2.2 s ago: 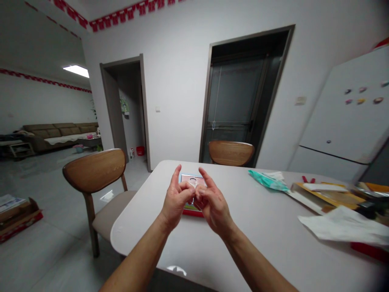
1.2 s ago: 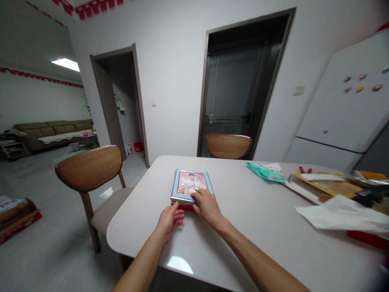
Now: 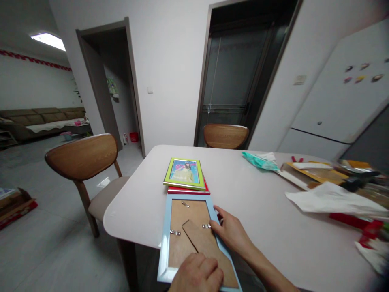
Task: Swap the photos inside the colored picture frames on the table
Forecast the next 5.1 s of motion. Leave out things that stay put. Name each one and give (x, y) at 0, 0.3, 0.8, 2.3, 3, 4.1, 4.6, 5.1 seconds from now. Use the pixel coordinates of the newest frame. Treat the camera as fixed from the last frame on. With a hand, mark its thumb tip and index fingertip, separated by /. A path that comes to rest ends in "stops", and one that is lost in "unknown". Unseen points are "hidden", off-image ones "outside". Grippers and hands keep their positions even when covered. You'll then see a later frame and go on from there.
light blue picture frame: (194, 238) (193, 237) (192, 236) (192, 234) (195, 235) (209, 238) (209, 235) (212, 236)
brown backing board of the blue frame: (194, 235) (193, 237) (192, 237) (191, 233) (194, 234) (142, 224) stops
pink portrait photo with cream backing sheet: hidden hidden hidden hidden hidden (208, 237) (184, 218) (177, 233)
left hand: (221, 284)/(220, 277) (175, 238)/(173, 216) (172, 237)/(171, 215) (169, 236)/(169, 216) (175, 236)/(173, 217) (165, 233)/(166, 216) (184, 237)/(184, 212) (157, 252)/(160, 236)
right hand: (213, 220)/(210, 207) (213, 227)/(207, 215) (202, 215)/(198, 210) (195, 262)/(190, 263) (205, 242)/(194, 222) (224, 215)/(218, 203) (224, 212)/(222, 197) (228, 217)/(225, 207)

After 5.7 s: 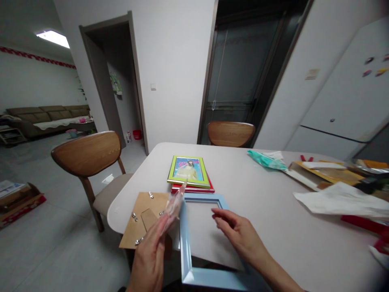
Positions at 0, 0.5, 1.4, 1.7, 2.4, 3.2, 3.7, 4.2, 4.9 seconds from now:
light blue picture frame: (210, 235) (210, 235) (210, 235) (210, 235) (210, 235) (210, 235) (203, 232) stops
brown backing board of the blue frame: (146, 221) (146, 221) (146, 221) (146, 221) (147, 223) (196, 232) (203, 231) stops
pink portrait photo with cream backing sheet: (175, 208) (217, 231) (208, 231) (206, 233) (202, 228) stops
left hand: (162, 240)/(167, 218) (193, 240)/(185, 217) (198, 262)/(201, 241) (205, 291)/(198, 241) (149, 258)/(153, 229) (191, 267)/(192, 244) (199, 291)/(198, 254) (194, 289)/(194, 266) (193, 290)/(193, 266)
right hand: (215, 218)/(210, 211) (228, 211)/(220, 200) (216, 213)/(218, 211) (215, 215)/(213, 207) (176, 229)/(174, 220) (221, 257)/(206, 235) (221, 256)/(210, 239) (215, 288)/(202, 266) (223, 229)/(215, 223)

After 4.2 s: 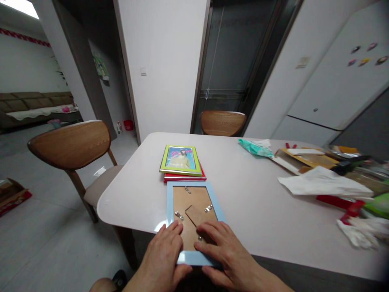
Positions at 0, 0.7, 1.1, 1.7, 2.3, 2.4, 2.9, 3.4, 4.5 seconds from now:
light blue picture frame: (193, 217) (194, 219) (193, 220) (192, 219) (192, 219) (192, 220) (194, 221) (235, 200) (244, 191)
brown backing board of the blue frame: (193, 217) (192, 219) (192, 219) (192, 219) (192, 219) (192, 219) (194, 222) (232, 196) hidden
left hand: (185, 271)/(185, 251) (185, 272)/(185, 251) (185, 274)/(186, 250) (184, 274)/(185, 249) (185, 277)/(186, 252) (185, 277)/(187, 252) (187, 271)/(184, 247) (233, 259)/(222, 221) (173, 174)/(168, 162)
right hand: (205, 269)/(193, 250) (214, 215)/(205, 209) (215, 213)/(209, 215) (179, 221)/(177, 225) (185, 189)/(187, 192) (185, 189)/(187, 191) (204, 181)/(202, 179) (230, 198)/(221, 193) (208, 169)/(207, 166)

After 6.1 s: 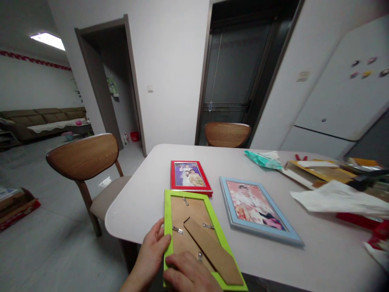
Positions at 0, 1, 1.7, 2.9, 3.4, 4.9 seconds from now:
brown backing board of the green frame: (194, 234) (194, 234) (194, 234) (194, 234) (195, 234) (138, 224)
left hand: (173, 235)/(173, 218) (172, 237)/(170, 213) (172, 235)/(170, 213) (171, 235)/(170, 214) (171, 236)/(170, 214) (209, 266)/(200, 223)

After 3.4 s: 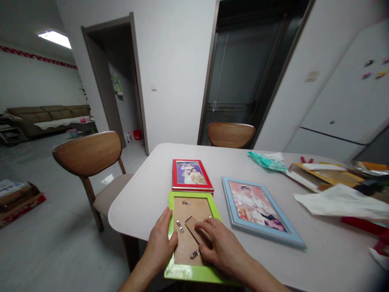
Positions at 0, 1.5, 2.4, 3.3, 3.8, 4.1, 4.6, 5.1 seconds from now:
lime green picture frame: (197, 231) (203, 228) (205, 234) (201, 232) stops
brown backing board of the green frame: (196, 231) (142, 219) stops
photo of woman in yellow dress with white backing sheet: hidden (201, 225) (168, 228) (167, 202) (206, 228) (204, 232) (202, 229) (200, 232)
left hand: (173, 233)/(172, 211) (210, 262)/(202, 220) (149, 246)/(146, 226) (151, 232)/(155, 215) (180, 238)/(173, 217) (187, 266)/(189, 235) (185, 267)/(190, 238) (181, 267)/(188, 239)
right hand: (205, 246)/(195, 230) (223, 215)/(222, 198) (223, 224)/(221, 212) (192, 225)/(187, 218) (217, 208)/(212, 201) (215, 210)/(207, 201) (211, 206)/(203, 201) (210, 212)/(211, 207)

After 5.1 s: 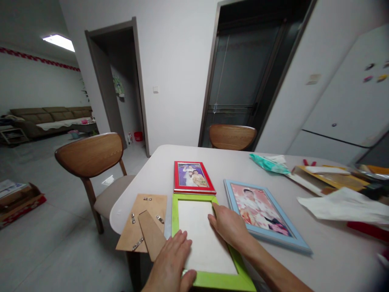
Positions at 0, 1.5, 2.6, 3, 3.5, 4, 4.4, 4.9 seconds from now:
brown backing board of the green frame: (145, 223) (203, 234) stops
left hand: (184, 271)/(190, 243) (201, 285)/(197, 252) outside/(198, 270) (195, 290)/(197, 261) (194, 291)/(195, 269) outside/(195, 266) outside/(198, 263) (200, 288)/(196, 249)
right hand: (212, 214)/(213, 209) (218, 256)/(208, 241) (222, 225)/(217, 229) (224, 225)/(220, 230) (195, 225)/(193, 231) (188, 223)/(188, 229) (193, 201)/(195, 204) (220, 197)/(215, 196)

